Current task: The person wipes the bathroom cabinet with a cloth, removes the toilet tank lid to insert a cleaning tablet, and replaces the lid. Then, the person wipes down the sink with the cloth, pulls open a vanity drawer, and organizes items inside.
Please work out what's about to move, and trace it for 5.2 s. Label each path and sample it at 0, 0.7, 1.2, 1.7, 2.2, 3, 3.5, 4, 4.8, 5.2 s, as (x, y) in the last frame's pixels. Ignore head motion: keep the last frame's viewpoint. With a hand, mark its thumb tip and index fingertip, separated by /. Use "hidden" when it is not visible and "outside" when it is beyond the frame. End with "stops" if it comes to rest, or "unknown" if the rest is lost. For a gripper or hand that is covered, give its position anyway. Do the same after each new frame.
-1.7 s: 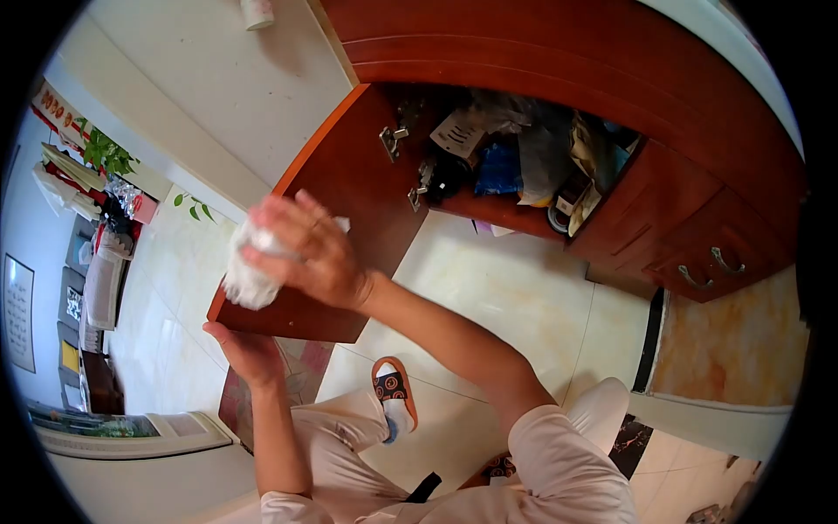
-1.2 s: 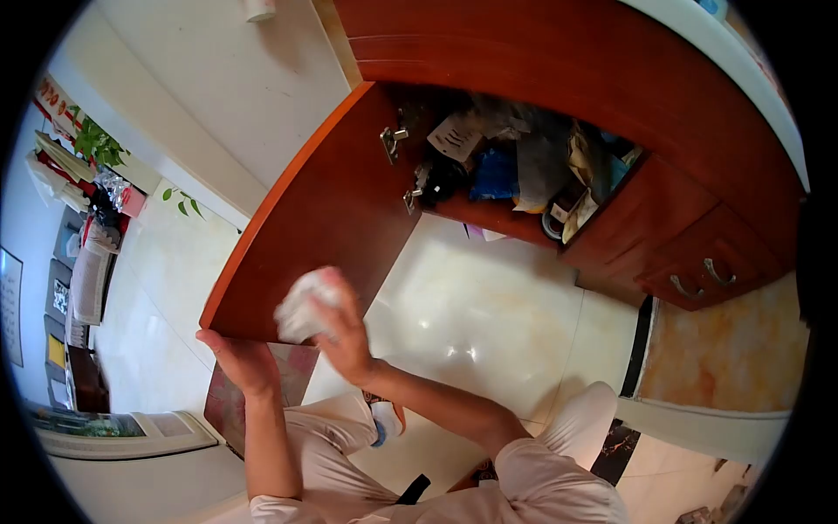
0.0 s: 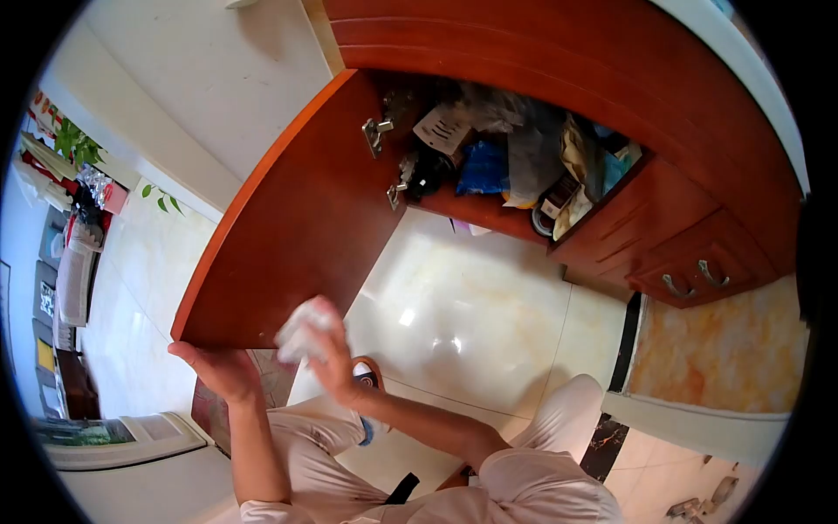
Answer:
white cloth: (301, 331) (391, 235) (257, 273) (268, 287) (292, 236) (334, 181) (272, 254) (263, 319) (394, 235) (400, 227)
right hand: (307, 349)/(302, 320) (389, 240)/(404, 222) (274, 275)/(250, 257) (275, 295)/(250, 283) (310, 247)/(289, 215) (343, 193)/(334, 158) (280, 255)/(251, 246) (264, 334)/(240, 324) (392, 230)/(406, 221) (398, 220)/(409, 206)

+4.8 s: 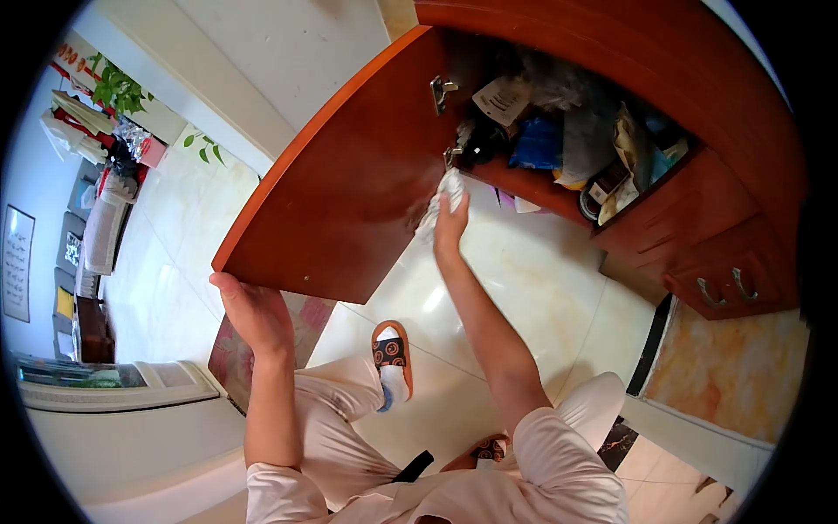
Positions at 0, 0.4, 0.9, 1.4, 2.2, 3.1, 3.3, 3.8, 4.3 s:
white cloth: (444, 199) (450, 192) (441, 209) (343, 333) (487, 175) (524, 189) (481, 177) (534, 190) (523, 183)
left hand: (205, 280)/(238, 229) (211, 282)/(238, 232) (214, 282)/(239, 230) (208, 276)/(232, 227) (279, 369)/(242, 315) (449, 345)/(450, 327) (473, 333)/(476, 318) (479, 160)/(463, 158) (465, 144)/(468, 147)
right hand: (442, 194)/(457, 187) (450, 185)/(461, 173) (441, 199)/(450, 189) (347, 331)/(360, 302) (490, 181)/(489, 162) (526, 198)/(525, 178) (484, 183)/(481, 163) (543, 206)/(543, 180) (528, 185)/(550, 147)

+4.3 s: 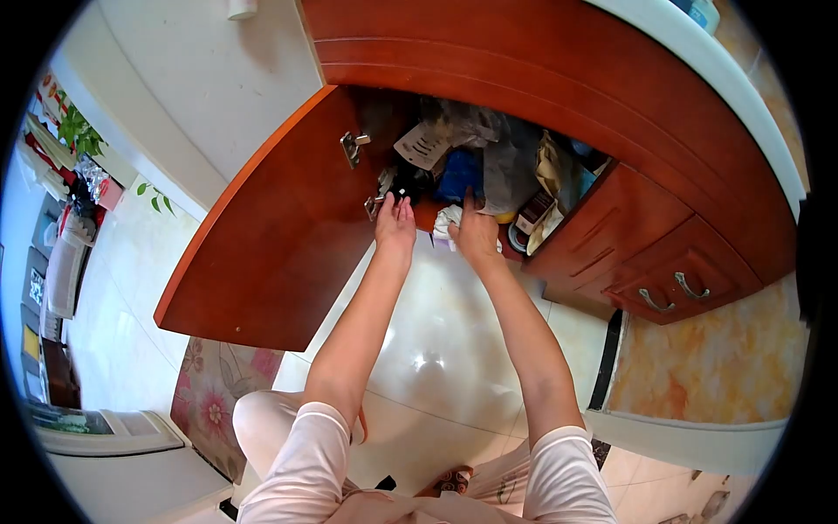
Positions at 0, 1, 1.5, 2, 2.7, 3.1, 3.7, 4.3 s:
white cloth: (448, 224) (449, 223) (449, 222) (448, 223) (452, 225) (443, 228) (403, 215) (449, 228)
dark bottle with orange label: (412, 181) (429, 176) (432, 158) stops
round black cap: hidden hidden hidden hidden hidden (405, 208) (391, 258) (382, 259)
left hand: (389, 192)/(393, 194) (431, 181)/(424, 185) (423, 138)/(415, 134) (439, 119)/(430, 116) (414, 215)/(410, 194) (404, 221)/(407, 204) (400, 272)/(390, 258) (391, 273)/(380, 259)
right hand: (453, 225)/(472, 186) (450, 226)/(472, 191) (450, 225)/(472, 193) (451, 229)/(470, 193) (454, 231)/(472, 196) (449, 250)/(446, 221) (407, 212)/(400, 193) (459, 224)/(460, 202)

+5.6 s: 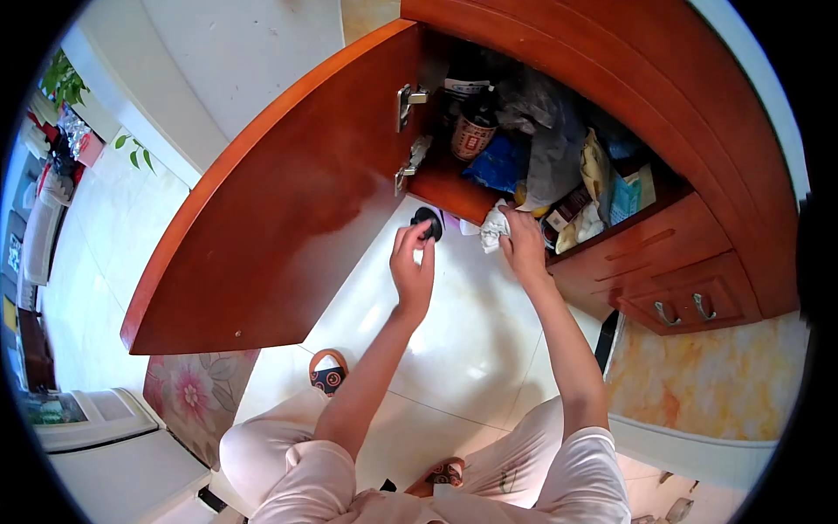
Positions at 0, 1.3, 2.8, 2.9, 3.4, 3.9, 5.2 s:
white cloth: (495, 227) (500, 226) (520, 246) (516, 236) (500, 232) (503, 233) (469, 220)
grey plastic bag: (553, 160) (553, 160) (553, 160) (553, 160) (553, 160) (576, 139) (559, 154)
left hand: (430, 241)/(429, 225) (475, 138)/(466, 103) (531, 253)/(516, 223) (526, 246)/(530, 217) (508, 225)/(502, 200) (510, 230)/(511, 204) (474, 214)/(467, 195)
right hand: (502, 237)/(502, 210) (501, 239)/(511, 213) (558, 322)/(568, 299) (556, 317)/(563, 297) (541, 204)/(540, 195) (600, 140)/(604, 134) (561, 311)/(563, 296)

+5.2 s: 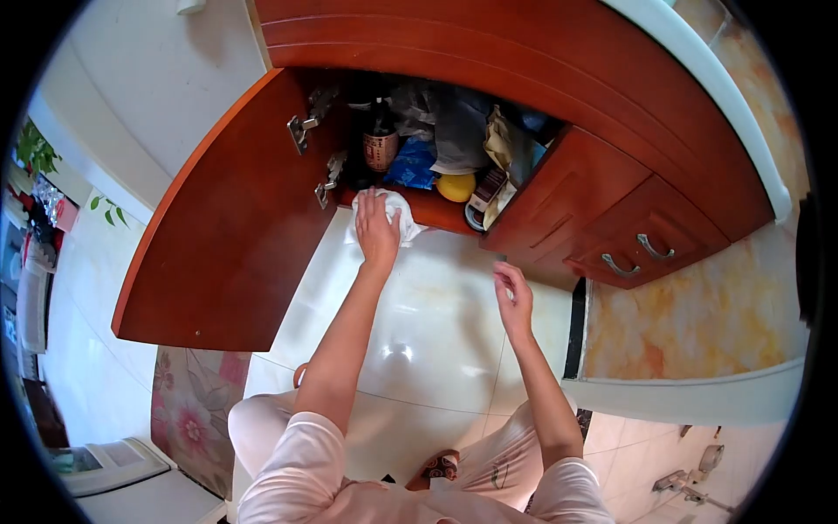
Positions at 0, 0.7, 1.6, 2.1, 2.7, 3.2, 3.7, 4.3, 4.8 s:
white cloth: (392, 216) (472, 219) (574, 161) (554, 222) (510, 272) (313, 77) (471, 125) (501, 135) (468, 190)
left hand: (396, 210)/(385, 195) (462, 206)/(452, 188) (606, 188)/(635, 165) (578, 245)/(601, 232) (509, 271)/(517, 256) (305, 60)/(321, 41) (438, 93)/(447, 85) (486, 109)/(490, 95) (454, 132)/(488, 124)
right hand: (498, 282)/(497, 268) (501, 304)/(500, 292) (497, 310)/(497, 298) (514, 305)/(515, 295) (509, 303)/(506, 295) (483, 310)/(479, 302) (651, 93)/(652, 42) (624, 96)/(618, 56) (635, 154)/(643, 110)

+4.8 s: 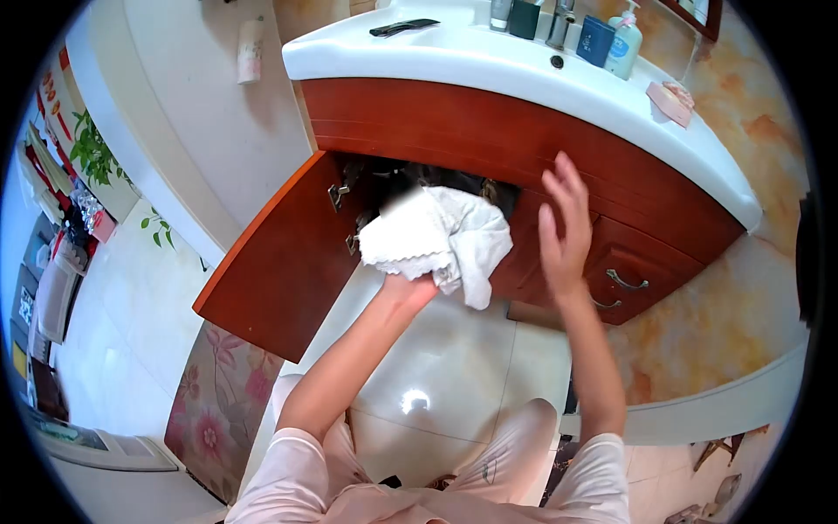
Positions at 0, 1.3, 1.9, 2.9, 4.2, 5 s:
white cloth: (436, 240) (703, 236) (720, 241) (647, 243) (724, 241) (620, 184)
left hand: (424, 206)/(451, 198) (417, 303)/(427, 287) (481, 60)/(480, 40) (492, 60)/(479, 51) stops
right hand: (548, 206)/(547, 175) (700, 241)/(725, 238) (714, 246)/(737, 241) (649, 253)/(661, 239) (722, 237)/(744, 240) (593, 190)/(606, 168)

